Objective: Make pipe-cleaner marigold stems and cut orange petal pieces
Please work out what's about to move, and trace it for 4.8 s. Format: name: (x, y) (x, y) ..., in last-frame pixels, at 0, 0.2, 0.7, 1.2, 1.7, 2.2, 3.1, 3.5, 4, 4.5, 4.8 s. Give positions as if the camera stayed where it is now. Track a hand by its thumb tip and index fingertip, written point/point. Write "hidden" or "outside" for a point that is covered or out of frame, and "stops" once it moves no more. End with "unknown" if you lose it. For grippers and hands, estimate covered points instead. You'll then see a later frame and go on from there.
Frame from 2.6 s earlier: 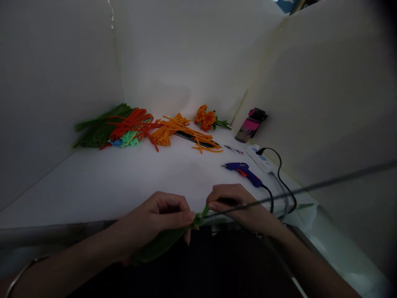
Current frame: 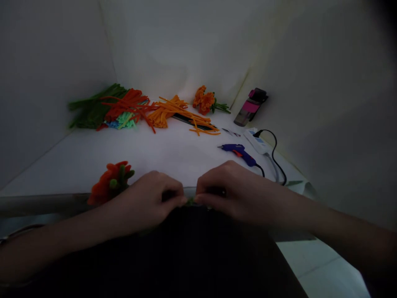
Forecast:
orange pipe-cleaner flower on wire stem: (167, 199) (171, 189) (170, 198) (171, 212) (173, 211) (172, 200) (171, 201) (172, 197) (165, 187) (165, 184) (169, 204)
green pipe cleaner: (194, 201) (199, 196) (194, 201) (196, 218) (200, 221) (200, 206) (197, 206) (196, 199) (193, 188) (192, 184) (197, 213)
left hand: (186, 201)/(178, 214) (189, 180)/(179, 198) (185, 198)/(177, 209) (185, 215)/(176, 225) (184, 209)/(177, 222) (177, 197)/(174, 208) (178, 200)/(173, 209) (173, 194)/(168, 204) (167, 187)/(166, 193) (169, 184)/(168, 189) (173, 201)/(167, 211)
right hand: (199, 201)/(207, 211) (205, 204)/(207, 220) (203, 204)/(212, 217) (201, 211)/(205, 224) (204, 209)/(203, 223) (211, 218)/(203, 229) (205, 198)/(214, 210) (208, 195)/(209, 212) (205, 212)/(203, 225) (209, 208)/(199, 213) (202, 200)/(207, 213)

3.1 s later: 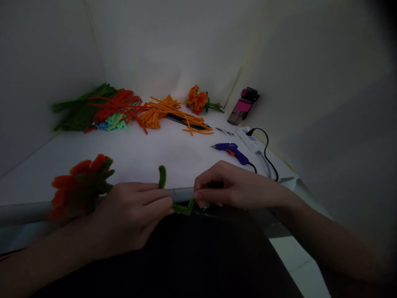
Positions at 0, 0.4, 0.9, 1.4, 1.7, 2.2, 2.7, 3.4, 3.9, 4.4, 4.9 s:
orange pipe-cleaner flower on wire stem: (161, 205) (161, 201) (155, 191) (155, 187) (160, 209) (159, 194) (183, 213) (163, 210) (165, 213) (168, 218) (169, 216)
green pipe cleaner: (187, 209) (187, 202) (183, 191) (183, 186) (188, 216) (185, 188) (186, 203) (184, 207) (189, 208) (193, 210) (193, 205)
left hand: (168, 203)/(164, 213) (162, 198)/(157, 209) (157, 190)/(155, 197) (159, 187)/(159, 192) (163, 205)/(157, 216) (162, 192)/(160, 204) (181, 202)/(187, 213) (175, 207)/(178, 219) (178, 208)/(178, 220) (179, 213)/(180, 227) (183, 208)/(183, 222)
right hand: (196, 200)/(205, 212) (198, 197)/(200, 215) (195, 214)/(194, 228) (200, 210)/(190, 216) (193, 202)/(198, 215) (196, 197)/(191, 214) (193, 208)/(192, 227) (201, 224)/(201, 239) (200, 222)/(204, 237) (208, 226)/(205, 240) (214, 217)/(203, 210)

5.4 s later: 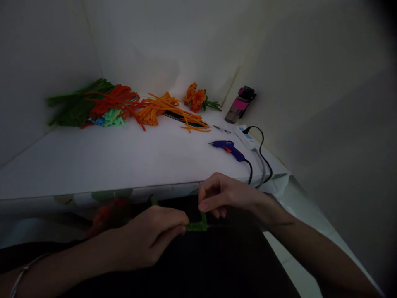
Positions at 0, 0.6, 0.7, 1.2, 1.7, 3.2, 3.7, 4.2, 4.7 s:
orange pipe-cleaner flower on wire stem: (167, 223) (166, 215) (167, 216) (162, 204) (166, 208) (177, 220) (175, 214) (177, 220) (179, 214)
green pipe cleaner: (197, 226) (192, 210) (194, 215) (186, 191) (190, 197) (189, 203) (190, 196) (194, 206) (193, 198)
left hand: (181, 224)/(179, 238) (176, 212)/(180, 223) (177, 215)/(180, 225) (176, 199)/(176, 212) (178, 205)/(177, 217) (191, 204)/(187, 230) (190, 197)/(192, 210) (192, 203)/(189, 232) (197, 202)/(194, 201)
right hand: (196, 211)/(202, 213) (195, 190)/(203, 197) (194, 201)/(204, 206) (197, 183)/(203, 192) (236, 156)/(236, 168) (193, 211)/(187, 204) (191, 211)/(191, 193) (201, 203)/(194, 201) (202, 194)/(202, 196)

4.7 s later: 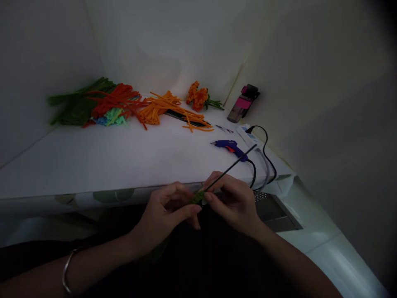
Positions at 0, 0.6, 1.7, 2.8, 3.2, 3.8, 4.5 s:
orange pipe-cleaner flower on wire stem: (181, 215) (188, 231) (187, 226) (186, 220) (187, 212) (190, 203) (182, 212)
green pipe cleaner: (196, 199) (203, 212) (203, 210) (197, 192) (198, 187) (202, 182) (195, 187)
left hand: (200, 204)/(197, 202) (203, 215)/(202, 239) (200, 214)/(204, 235) (196, 206)/(197, 211) (189, 189)/(201, 202) (196, 200)/(195, 214) (189, 205)/(189, 216)
right hand: (205, 195)/(205, 197) (213, 208)/(207, 206) (210, 212)/(208, 201) (202, 177)/(203, 177) (204, 167)/(207, 169) (209, 164)/(212, 168) (204, 167)/(206, 169)

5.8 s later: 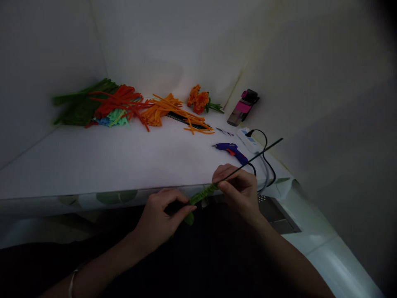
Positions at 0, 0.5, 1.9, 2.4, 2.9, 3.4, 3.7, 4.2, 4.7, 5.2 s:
green pipe cleaner: (202, 195) (199, 196) (211, 188) (205, 179) (204, 177) (202, 177) (202, 176) (202, 177) (201, 177) (201, 186)
left hand: (194, 206)/(189, 207) (191, 209)/(189, 208) (190, 208)/(192, 211) (186, 201)/(184, 204) (189, 203)/(186, 204) (191, 203)/(188, 203) (190, 202)/(189, 203) (191, 204)/(190, 206) (191, 204)/(190, 207) (192, 209)/(192, 201)
right hand: (217, 184)/(217, 184) (211, 187)/(212, 186) (225, 177)/(218, 175) (192, 204)/(188, 199) (192, 203)/(188, 201) (193, 202)/(189, 202) (194, 203)/(187, 197) (193, 203)/(189, 201) (194, 206)/(188, 204) (195, 200)/(188, 193)

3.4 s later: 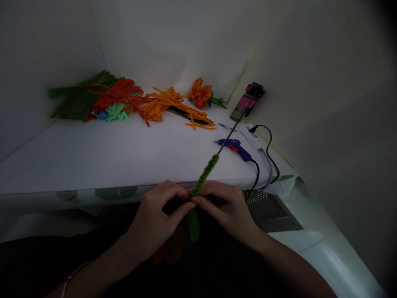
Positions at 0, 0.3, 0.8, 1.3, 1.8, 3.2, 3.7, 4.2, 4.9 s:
orange pipe-cleaner flower on wire stem: (191, 198) (192, 199) (192, 200) (193, 201) (192, 203) (141, 186) hidden hidden (160, 199)
green pipe cleaner: (205, 174) (205, 174) (205, 174) (204, 174) (204, 183) (142, 179) hidden hidden (164, 176)
green pipe cleaner: hidden hidden hidden hidden hidden hidden (53, 87) (82, 24) (188, 147)
left hand: (193, 201)/(190, 201) (192, 200)/(191, 201) (194, 202)/(192, 204) (193, 202)/(192, 205) (194, 207)/(195, 199) (140, 183)/(150, 183) unknown
right hand: (195, 200)/(191, 200) (197, 201)/(190, 195) (196, 202)/(191, 199) (197, 204)/(190, 202) (198, 199)/(190, 191) (134, 128)/(126, 130) (59, 90)/(50, 83) (114, 14)/(113, 22) (210, 91)/(209, 104)

